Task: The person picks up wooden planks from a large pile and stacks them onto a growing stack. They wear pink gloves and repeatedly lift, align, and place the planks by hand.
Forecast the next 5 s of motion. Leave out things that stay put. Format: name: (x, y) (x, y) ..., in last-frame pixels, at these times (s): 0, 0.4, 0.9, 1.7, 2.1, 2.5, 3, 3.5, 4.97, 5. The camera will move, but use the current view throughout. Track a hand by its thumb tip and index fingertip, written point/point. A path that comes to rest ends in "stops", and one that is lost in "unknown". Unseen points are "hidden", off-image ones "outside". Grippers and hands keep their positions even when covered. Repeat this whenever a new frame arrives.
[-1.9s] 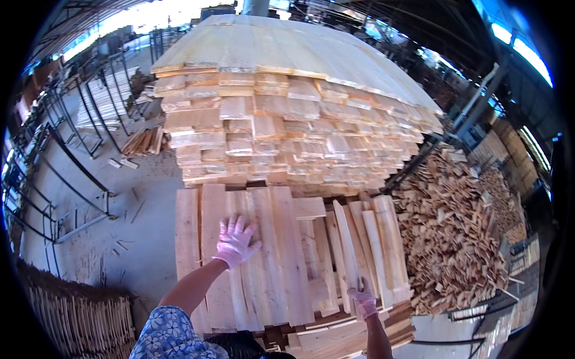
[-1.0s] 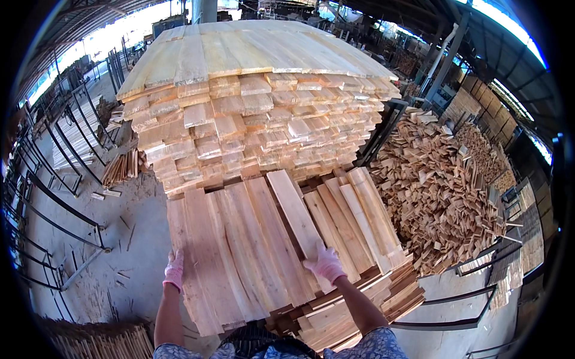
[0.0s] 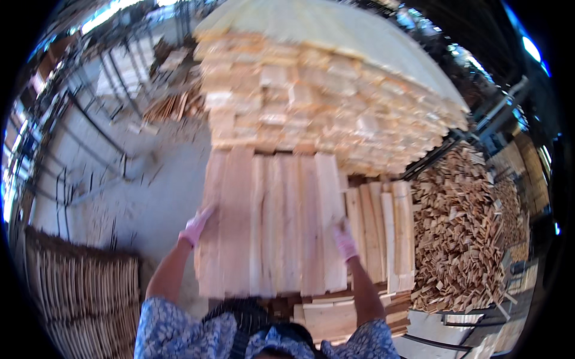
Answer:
pale wooden plank: (332, 220) (321, 223) (322, 232) stops
small bunch of pale planks: (361, 139) (388, 235) hidden hidden (390, 232) (358, 233) (318, 246) (289, 235) (268, 207) (268, 201)
bunch of slightly bowed planks: (352, 148) hidden hidden hidden (377, 232) (340, 234) (294, 244) (206, 234) (246, 306) (246, 306)
left hand: (208, 220)/(212, 209) (192, 207)/(180, 202) (274, 218)/(279, 197) (282, 224)/(289, 204) (286, 222)/(291, 203) (333, 243)/(326, 217) (298, 235)/(303, 232) (204, 235)/(215, 230) (239, 300)/(249, 297) (239, 300)/(249, 296)
right hand: (339, 230)/(342, 218) (331, 241)/(330, 234) (358, 236)/(370, 231) (383, 253)/(394, 250) (378, 258)/(390, 257) (342, 278)/(358, 272) (304, 279)/(315, 256) (301, 270)/(304, 245) (279, 223)/(268, 199) (278, 217)/(267, 193)

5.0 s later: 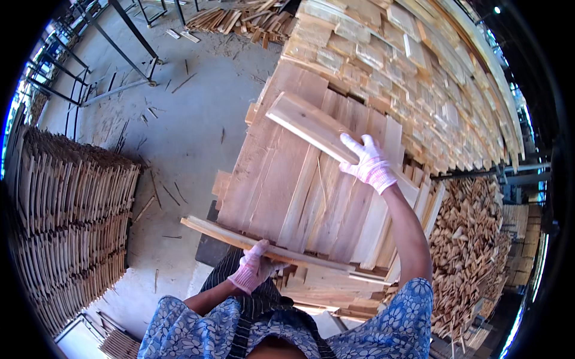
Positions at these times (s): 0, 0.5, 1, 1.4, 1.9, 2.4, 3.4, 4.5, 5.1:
small bunch of pale planks: (340, 144) (339, 108) stops
bunch of slightly bowed planks: (265, 249) (262, 252) (252, 259) (276, 213) (297, 205) (304, 213) stops
bunch of light wooden planks: hidden hidden hidden hidden hidden hidden (407, 220) (416, 212) (405, 251)
whitish wooden planks: hidden hidden hidden hidden hidden hidden (413, 220) (418, 216) (409, 258)
left hand: (264, 242)/(273, 239) (261, 245)/(270, 242) (239, 246)/(257, 245) (280, 238)/(299, 229) (243, 205)/(268, 171) (289, 181)/(306, 161) (352, 193)/(370, 180) (353, 192)/(367, 177) (365, 196)/(376, 182)
right hand: (343, 166)/(343, 135) (339, 126)/(335, 98) (285, 219)/(281, 186) (317, 272)/(316, 224) (322, 234)/(317, 209) (333, 225)/(341, 201) (412, 231)/(412, 229) (403, 231)/(417, 232) (406, 263)/(410, 256)

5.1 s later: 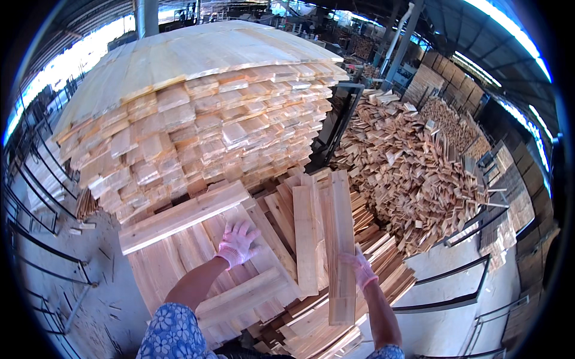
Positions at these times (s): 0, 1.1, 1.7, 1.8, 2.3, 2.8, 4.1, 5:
bunch of light wooden planks: (332, 247) (216, 281) (220, 276) (212, 271) (156, 297) (159, 290) (148, 295) (149, 295)
knotty tan plank: (337, 247) (236, 266) (236, 273) (236, 272) (200, 268) (205, 280) (199, 265) (174, 280)
whitish wooden planks: (342, 247) (225, 266) (231, 277) (229, 277) (190, 273) (203, 275) (262, 241) (191, 274)
left hand: (258, 249)/(256, 232) (210, 247)/(216, 247) (213, 244)/(221, 246) (210, 246)/(216, 248) (153, 270)/(150, 267) (155, 273)/(138, 263) (166, 283)/(142, 266) (149, 274)/(138, 274)
right hand: (341, 255)/(344, 243) (227, 280)/(238, 238) (238, 298)/(249, 259) (237, 298)/(249, 256) (202, 289)/(213, 249) (207, 283)/(218, 250) (265, 259)/(276, 225) (186, 262)/(204, 239)

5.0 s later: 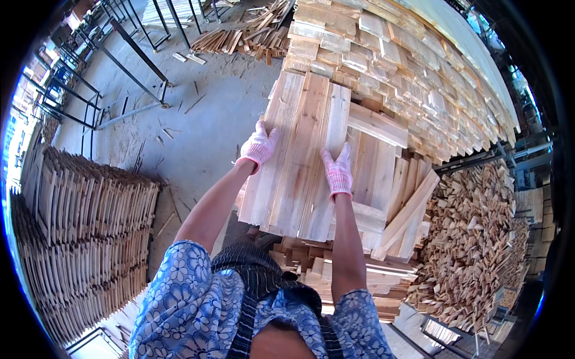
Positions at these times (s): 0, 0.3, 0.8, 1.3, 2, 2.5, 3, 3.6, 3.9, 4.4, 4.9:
bunch of light wooden planks: (270, 148) (275, 145) (267, 127) stops
light wooden plank: (407, 214) (407, 214) (407, 214) (413, 208) (413, 208) (363, 178) (345, 168) stops
plank with dark knot: hidden hidden hidden hidden hidden (420, 206) (420, 206) (417, 207) (411, 199) (416, 204) (402, 226)
left hand: (275, 130)/(257, 123) (269, 132)/(258, 126) (281, 123)/(279, 100) (283, 131)/(284, 106) (306, 138)/(299, 113) (291, 124)/(281, 107) (246, 134)/(240, 120) (328, 145)/(339, 125) (325, 144)/(337, 124) (331, 150)/(343, 129) (327, 145)/(337, 125)
right hand: (322, 149)/(347, 145) (317, 153)/(343, 152) (396, 203)/(411, 206) (396, 229)/(413, 223) (392, 232)/(409, 224) (358, 188)/(380, 177) (348, 156)/(358, 148) (411, 215)/(420, 216) (408, 210)/(420, 212) (411, 211)/(411, 215) (402, 223)/(398, 229)

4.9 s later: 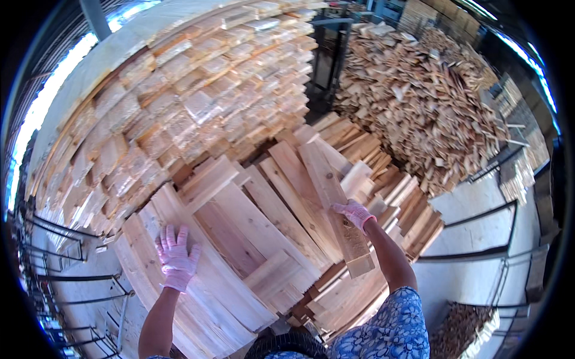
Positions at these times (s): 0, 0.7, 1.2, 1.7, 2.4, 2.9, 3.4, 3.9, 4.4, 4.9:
plank with dark knot: (336, 206) (245, 234) (240, 239) (234, 240) stops
reddish wooden plank: (301, 184) (301, 184) (301, 184) (312, 193) (300, 195) (322, 224) (264, 229) (255, 233) (254, 228) (254, 228)
tan wooden plank: hidden hidden hidden hidden hidden hidden hidden hidden (302, 217) (306, 197)
left hand: (196, 246)/(183, 227) (209, 238)/(194, 218) (209, 239)/(194, 219) (195, 246)/(182, 226) (194, 243)/(179, 223) (199, 239)/(185, 222) (207, 235)/(193, 218) (201, 238)/(187, 220) (197, 241)/(184, 222) (209, 235)/(192, 217)
right hand: (333, 205)/(340, 207) (242, 248)/(248, 210) (233, 247)/(242, 218) (314, 211)/(335, 189) (308, 229)/(326, 208) (336, 238)/(344, 224) (297, 253)/(302, 217) (255, 246)/(264, 202) (311, 214)/(314, 192) (310, 210)/(317, 199)

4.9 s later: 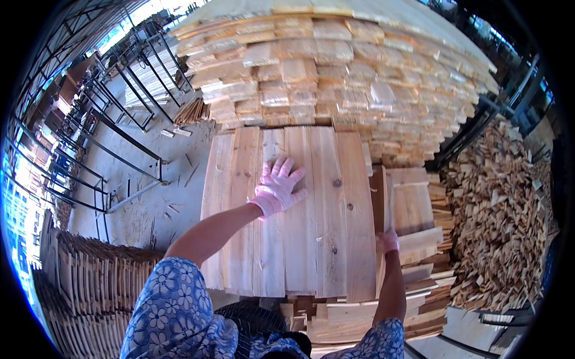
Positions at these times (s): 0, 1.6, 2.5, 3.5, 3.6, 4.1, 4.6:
tan wooden plank: (381, 220) (282, 281) (285, 238) (297, 241) (295, 240) (295, 251) (295, 251)
narrow wooden plank: hidden hidden (385, 235) (385, 235) (385, 235) (385, 235) (417, 225)
left hand: (304, 191)/(301, 168) (294, 296)/(279, 276) (267, 288)/(267, 265) (237, 263)/(237, 226) (235, 263)/(236, 226) (307, 206)/(313, 181) (294, 208)/(304, 182)
right hand: (377, 232)/(387, 229) (369, 186)/(386, 178) (330, 261)/(311, 236) (373, 227)/(387, 219) (374, 230)/(384, 220) (403, 264)/(408, 260) (373, 257)/(390, 250)

